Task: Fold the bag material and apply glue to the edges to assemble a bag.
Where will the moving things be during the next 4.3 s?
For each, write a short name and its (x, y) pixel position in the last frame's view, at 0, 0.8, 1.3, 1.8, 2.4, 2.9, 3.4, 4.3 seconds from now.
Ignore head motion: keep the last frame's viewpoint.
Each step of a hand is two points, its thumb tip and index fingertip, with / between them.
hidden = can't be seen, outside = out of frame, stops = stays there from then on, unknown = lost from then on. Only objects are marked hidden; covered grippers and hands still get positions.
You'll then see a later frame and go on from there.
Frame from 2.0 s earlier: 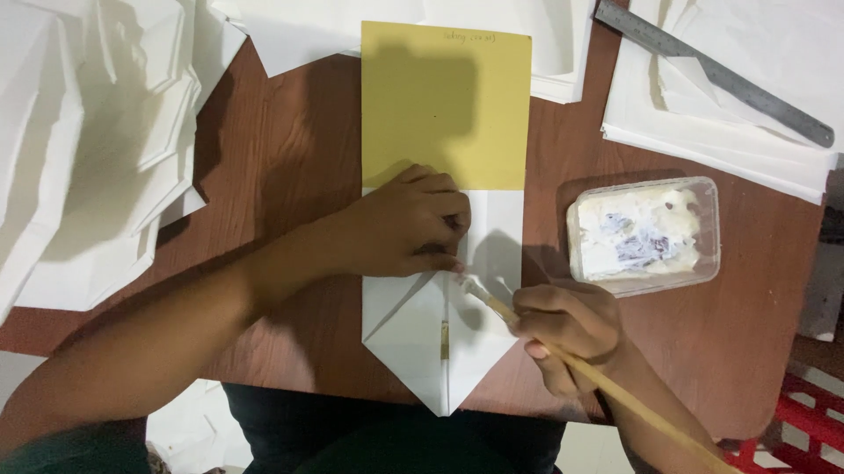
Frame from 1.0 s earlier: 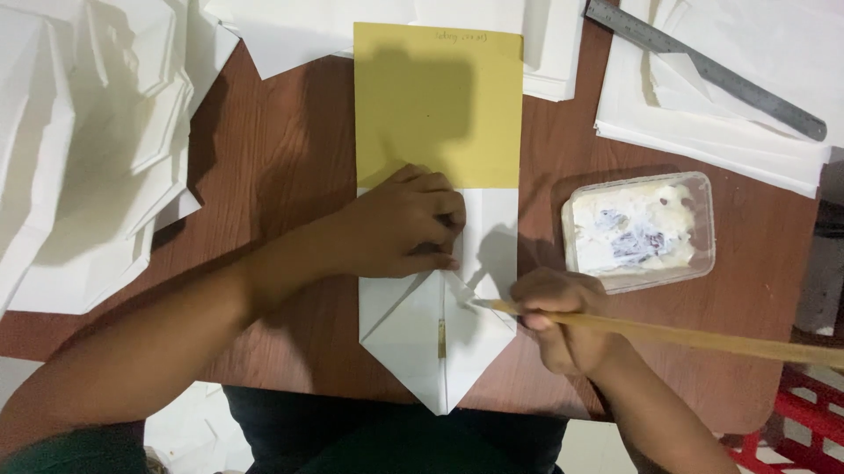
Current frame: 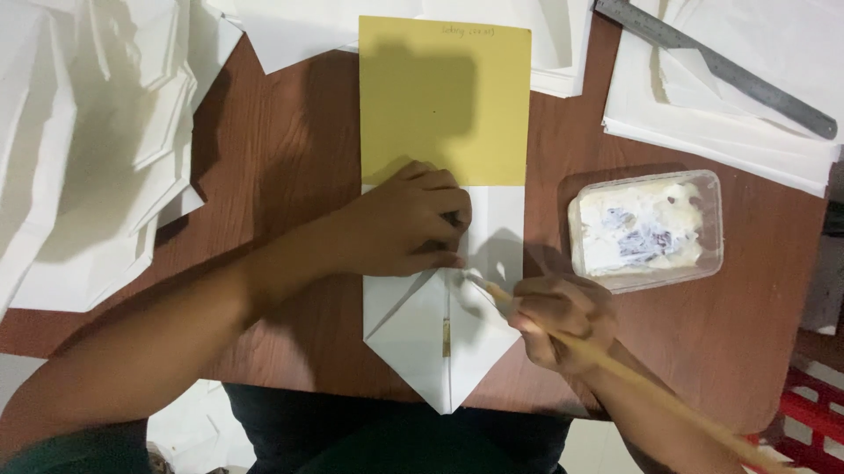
wooden glue brush: (622, 374) (594, 378) (592, 397) (587, 396) (570, 396) (539, 407) (570, 397) (560, 394)
right hand: (518, 320)/(526, 322) (491, 321)/(503, 314) (485, 349)/(500, 338) (496, 354)/(490, 329) (489, 353)/(502, 367) (499, 386)/(496, 367) (511, 366)/(509, 350) (492, 342)/(500, 339)

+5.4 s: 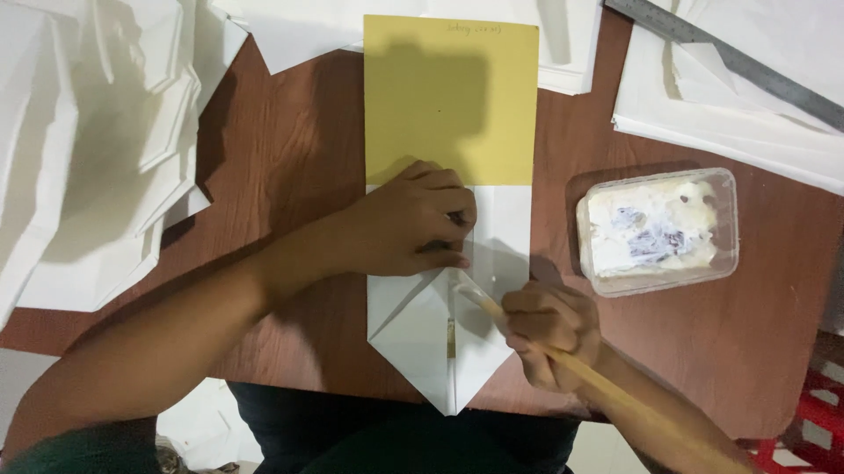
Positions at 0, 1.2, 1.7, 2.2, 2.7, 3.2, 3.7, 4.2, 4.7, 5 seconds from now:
wooden glue brush: (600, 383) (689, 326) (663, 299) (681, 263) (678, 241) stops
left hand: (467, 266)/(444, 253) (552, 324)/(553, 312) (605, 266)/(624, 257) (636, 219)/(673, 190) (433, 311)/(435, 282) (423, 320)/(422, 313) (411, 317)/(402, 305) (415, 313)/(420, 298) (413, 313)/(407, 320) (404, 318)/(413, 323)
right hand: (517, 332)/(518, 328) (715, 326)/(716, 322) (766, 345)/(771, 341) (794, 327)/(802, 311) (842, 353)/outside (527, 371)/(528, 359) (485, 332)/(489, 319) (479, 308)/(481, 300) (495, 294)/(492, 296) (505, 295)/(493, 307)

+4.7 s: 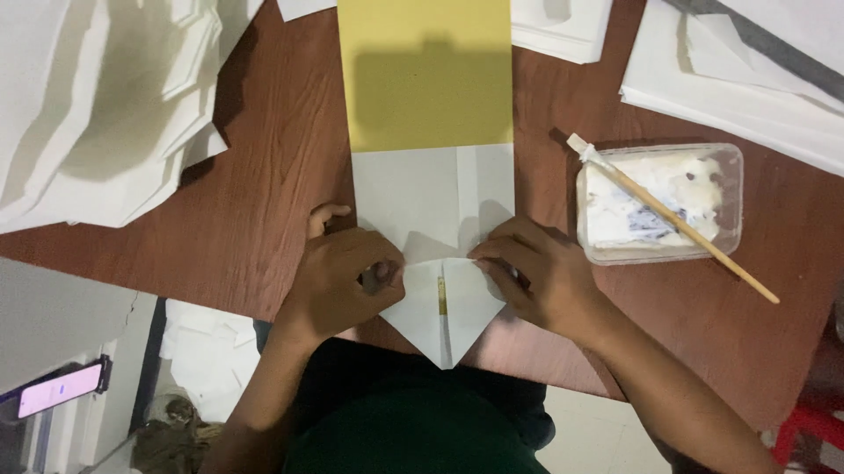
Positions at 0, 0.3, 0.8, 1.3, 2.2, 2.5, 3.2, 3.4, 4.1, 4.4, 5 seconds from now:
white paper bag with yellow card insert: (434, 169) (434, 169) (435, 169) (435, 167) (430, 168) (430, 169) (429, 168) (429, 168) (424, 175) (439, 187) (439, 184)
left hand: (404, 266)/(397, 271) (395, 269)/(403, 274) (383, 319)/(426, 288) (384, 328)/(424, 289) (402, 313)/(433, 272) (393, 318)/(434, 292) (395, 338)/(427, 296) (393, 325)/(430, 294) (407, 355)/(407, 350) (409, 362)/(408, 356) (419, 337)/(421, 328)
right hand: (482, 252)/(479, 255) (492, 254)/(479, 264) (456, 295)/(440, 294) (449, 331)/(447, 298) (464, 323)/(453, 305) (457, 317)/(442, 297) (458, 315)/(447, 298) (454, 324)/(441, 299) (453, 373)/(452, 353) (459, 360)/(467, 359) (456, 326)/(470, 329)

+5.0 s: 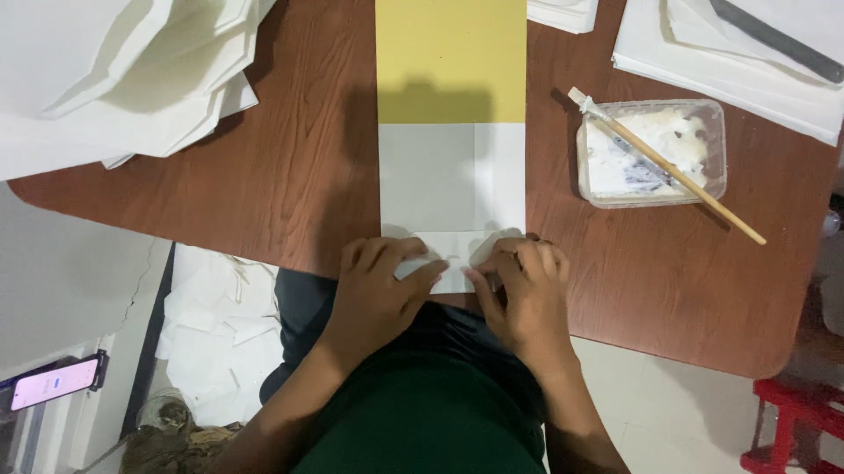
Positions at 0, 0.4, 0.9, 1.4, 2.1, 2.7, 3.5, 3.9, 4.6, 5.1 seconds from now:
wooden glue brush: (667, 166) (667, 166) (667, 166) (667, 166) (667, 166) (676, 172) outside outside (730, 269) (749, 244)
white paper bag with yellow card insert: (452, 140) (452, 140) (449, 144) (450, 141) (440, 157) (439, 100) (466, 71) stops
left hand: (438, 275)/(440, 264) (435, 272)/(445, 264) (436, 290)/(436, 247) (417, 266)/(378, 214) (390, 274)/(360, 226) (394, 234)/(379, 210) (589, 199)/(602, 117) (623, 217)/(637, 93) (615, 213)/(615, 100) (614, 213)/(614, 101)
right hand: (471, 269)/(484, 271) (476, 268)/(491, 270) (474, 275)/(487, 263) (491, 266)/(525, 223) (587, 237)/(588, 230) (673, 141)/(679, 141) (808, 124)/(775, 136) (813, 128)/(770, 127) (673, 182)/(658, 179) (698, 173)/(674, 189)

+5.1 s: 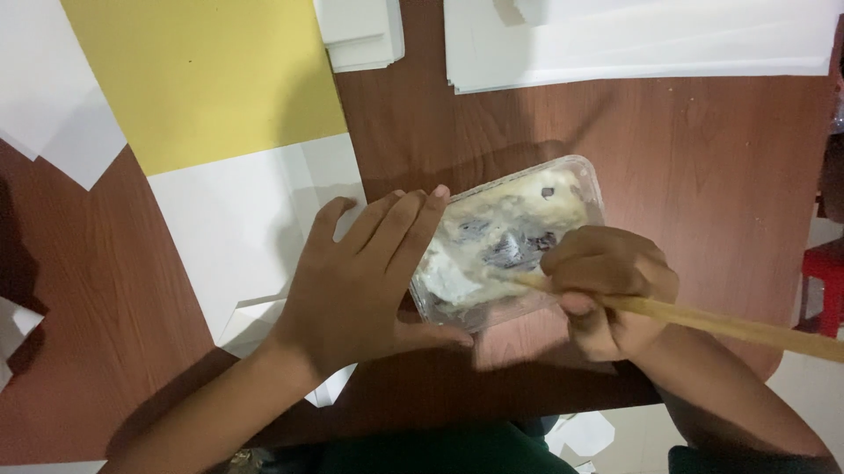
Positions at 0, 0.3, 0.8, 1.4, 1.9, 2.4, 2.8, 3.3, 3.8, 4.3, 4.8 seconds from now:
wooden glue brush: (679, 315) (680, 264) (685, 231) (689, 264) (691, 282) (752, 252) (807, 283) (497, 316) (415, 468) outside outside
left hand: (480, 346)/(441, 192) (480, 348)/(440, 191) (481, 350)/(442, 194) (480, 347)/(438, 192) (480, 352)/(441, 193) (467, 365)/(443, 202) (412, 301)/(355, 162) (307, 322)/(264, 183) (292, 349)/(278, 199) (307, 345)/(286, 196) (299, 349)/(283, 196)
right hand: (563, 295)/(555, 286) (547, 284)/(549, 291) (551, 270)/(560, 293) (570, 265)/(549, 254) (525, 273)/(525, 282) (598, 258)/(589, 259) (673, 278)/(651, 264) (366, 358)/(369, 342) (309, 422)/(314, 418) (301, 436)/(299, 432) (297, 444)/(296, 440)

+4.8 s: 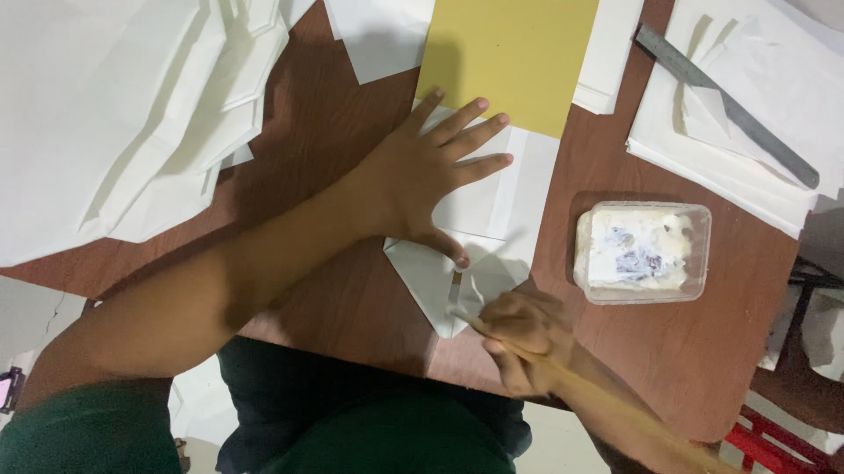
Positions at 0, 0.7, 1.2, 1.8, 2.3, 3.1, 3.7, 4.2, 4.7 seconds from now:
wooden glue brush: (600, 398) (607, 370) (565, 395) (607, 391) (576, 398) (589, 225) (628, 363) (607, 302) (603, 272)
right hand: (491, 335)/(489, 332) (470, 325)/(472, 329) (453, 348)/(475, 324) (469, 343)/(478, 338) (480, 327)/(488, 333) (494, 269)/(492, 294) (458, 341)/(504, 363) (469, 317)/(491, 343) (476, 316)/(485, 333)

